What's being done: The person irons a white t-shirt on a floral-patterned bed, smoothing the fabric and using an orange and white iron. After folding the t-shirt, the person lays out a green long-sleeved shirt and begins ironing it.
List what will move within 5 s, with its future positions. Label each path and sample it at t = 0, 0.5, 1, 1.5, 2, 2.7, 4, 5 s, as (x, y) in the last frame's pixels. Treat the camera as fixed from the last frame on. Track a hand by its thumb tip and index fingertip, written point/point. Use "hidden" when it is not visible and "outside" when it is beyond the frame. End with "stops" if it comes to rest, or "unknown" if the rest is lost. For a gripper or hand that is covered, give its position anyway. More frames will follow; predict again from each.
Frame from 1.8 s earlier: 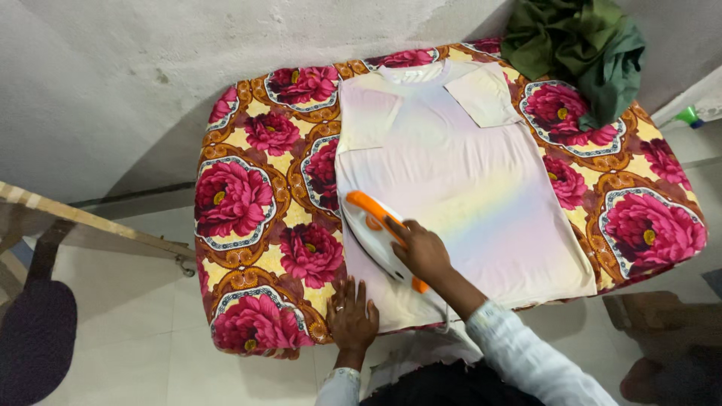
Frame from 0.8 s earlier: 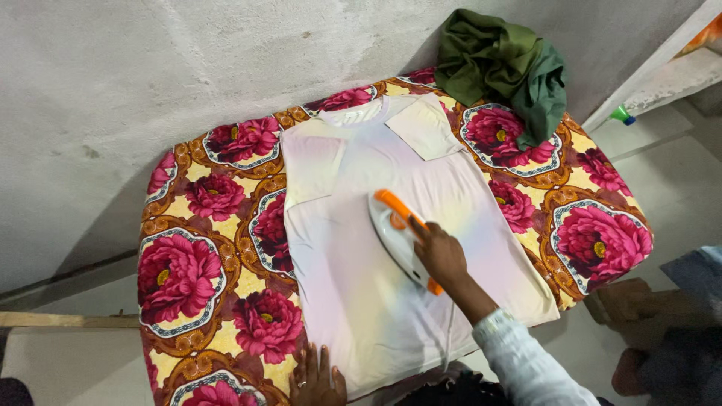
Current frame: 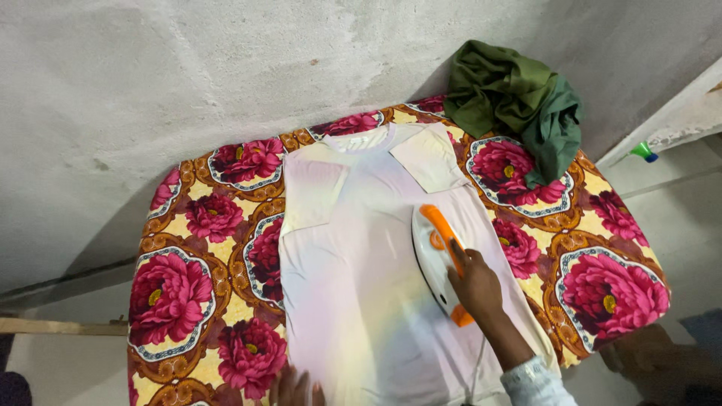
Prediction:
orange and white iron: (440, 264) (415, 230) (408, 216) (502, 232) (550, 238) (555, 226) stops
white pastel tie-dye t-shirt: (389, 259) (389, 259) (389, 259) (389, 259) (389, 259) (389, 259) (395, 258) (401, 277)
left hand: (323, 381)/(315, 373) (332, 283)/(308, 267) (332, 282)/(308, 267) (329, 280)/(305, 266) (326, 280)/(305, 268) (320, 389)/(305, 385) outside outside
right hand: (450, 271)/(454, 240) (424, 233)/(422, 204) (416, 220)/(416, 192) (527, 230)/(533, 210) (577, 235)/(580, 222) (512, 310)/(534, 295) (539, 345)/(545, 349) (580, 353)/(573, 339)

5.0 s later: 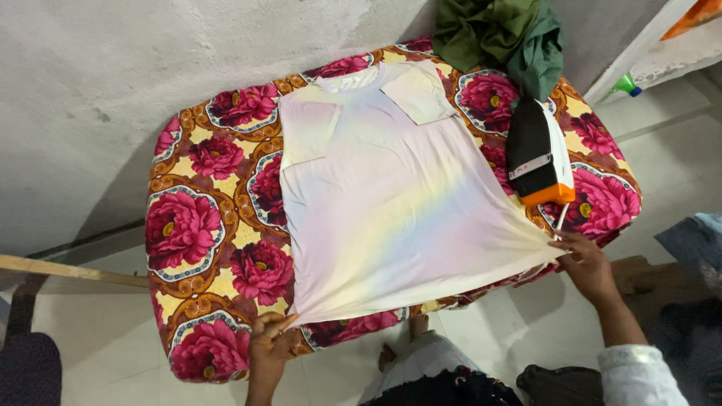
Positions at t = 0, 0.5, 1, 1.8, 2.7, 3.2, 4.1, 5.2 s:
white pastel tie-dye t-shirt: (389, 194) (372, 157) (367, 127) (353, 117) (357, 118) (357, 118) (357, 118) (359, 126)
left hand: (295, 329)/(294, 312) (232, 231)/(230, 222) (223, 117)/(224, 116) (251, 92)/(241, 89) (330, 102)/(313, 90) (287, 100)/(265, 95) (365, 142)/(354, 125) (263, 182)/(257, 190)
right hand: (555, 254)/(549, 241) (570, 153)/(567, 149) (480, 46)/(479, 46) (418, 43)/(430, 38) (366, 89)/(376, 70) (388, 71)/(402, 56) (369, 139)/(371, 116) (465, 126)/(474, 130)

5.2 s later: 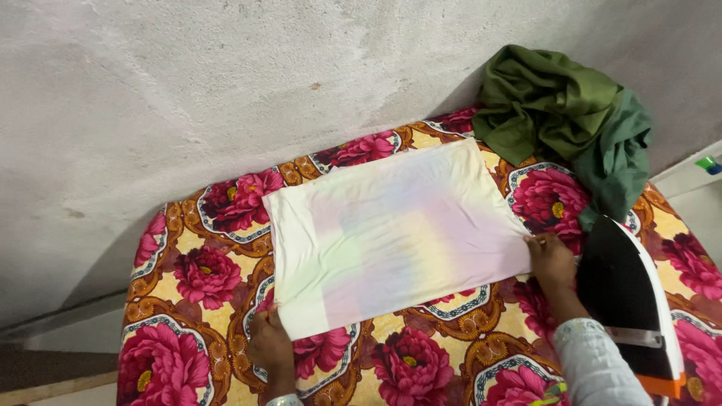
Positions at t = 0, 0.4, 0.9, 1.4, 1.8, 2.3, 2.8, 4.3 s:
orange and white iron: (628, 307) (628, 307) (628, 307) (628, 307) (628, 307) (628, 307) (624, 303) (460, 209)
left hand: (275, 309)/(267, 316) (267, 267)/(261, 268) (265, 201)/(260, 205) (254, 191)/(249, 193) (318, 227)/(294, 212) (392, 244)/(368, 220) (412, 258)/(395, 233) (412, 254)/(393, 230)
right hand: (526, 238)/(537, 241) (510, 208)/(513, 205) (467, 139)/(476, 142) (475, 130)/(480, 131) (433, 195)/(447, 167) (433, 228)/(444, 198) (663, 306)/(665, 312) (477, 219)/(487, 189)

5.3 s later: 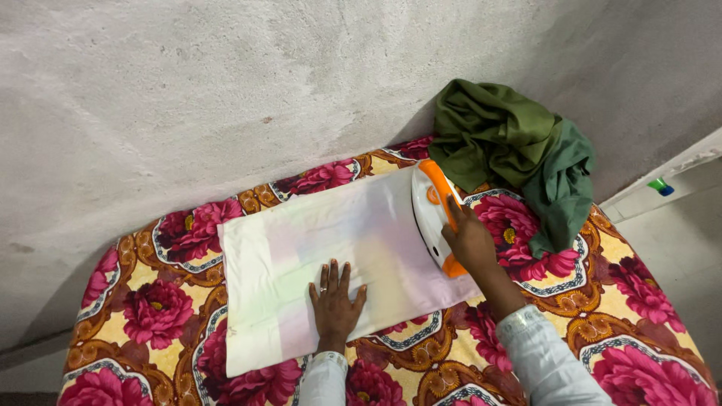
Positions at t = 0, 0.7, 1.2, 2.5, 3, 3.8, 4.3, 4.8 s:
orange and white iron: (440, 218) (441, 222) (436, 202) (455, 261) (457, 262) (453, 243) (453, 241) (407, 260)
right hand: (445, 228)/(452, 197) (449, 231)/(455, 199) (443, 209)/(449, 180) (461, 277)/(471, 247) (466, 278)/(475, 247) (456, 266)/(467, 227) (459, 256)/(469, 220) (412, 280)/(414, 247)

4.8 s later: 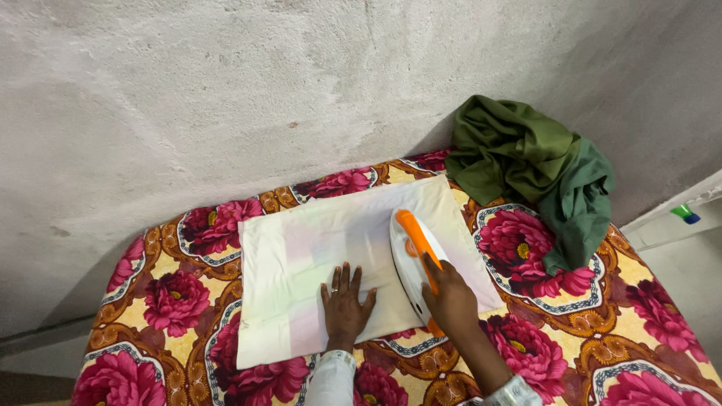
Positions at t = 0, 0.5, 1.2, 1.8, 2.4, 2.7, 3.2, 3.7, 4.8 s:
orange and white iron: (420, 268) (417, 254) (418, 243) (413, 218) (411, 211) (408, 195) (393, 244) (387, 230) (381, 213)
right hand: (425, 286)/(429, 254) (422, 271)/(425, 238) (421, 256)/(428, 222) (416, 227)/(421, 194) (413, 220)/(419, 188) (411, 202)/(415, 172) (401, 258)/(404, 225) (387, 245)/(390, 214) (381, 221)/(384, 191)

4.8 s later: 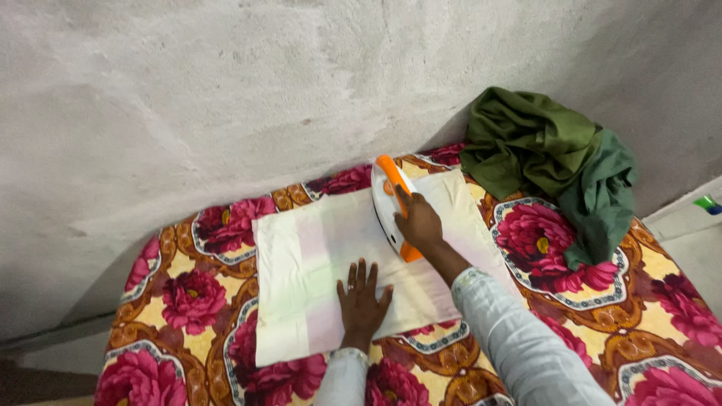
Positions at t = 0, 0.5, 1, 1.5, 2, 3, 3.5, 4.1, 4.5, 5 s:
orange and white iron: (396, 208) (395, 273) (454, 280) (395, 289) (369, 283) (350, 231) (355, 247) (335, 275) (332, 264) (320, 247)
left hand: (391, 289)/(374, 264) (330, 320)/(298, 305) (324, 333)/(294, 319) (323, 334)/(293, 321) (323, 336)/(292, 323) (325, 336)/(295, 324) (325, 338)/(295, 325) (325, 336)/(295, 323) (303, 365)/(282, 344) (303, 361)/(283, 343)
right hand: (396, 216)/(399, 185) (405, 290)/(403, 256) (457, 297)/(466, 265) (405, 306)/(406, 272) (376, 302)/(371, 266) (355, 241)/(348, 210) (369, 262)/(362, 230) (347, 288)/(336, 257) (343, 275)/(330, 245) (330, 256)/(318, 228)

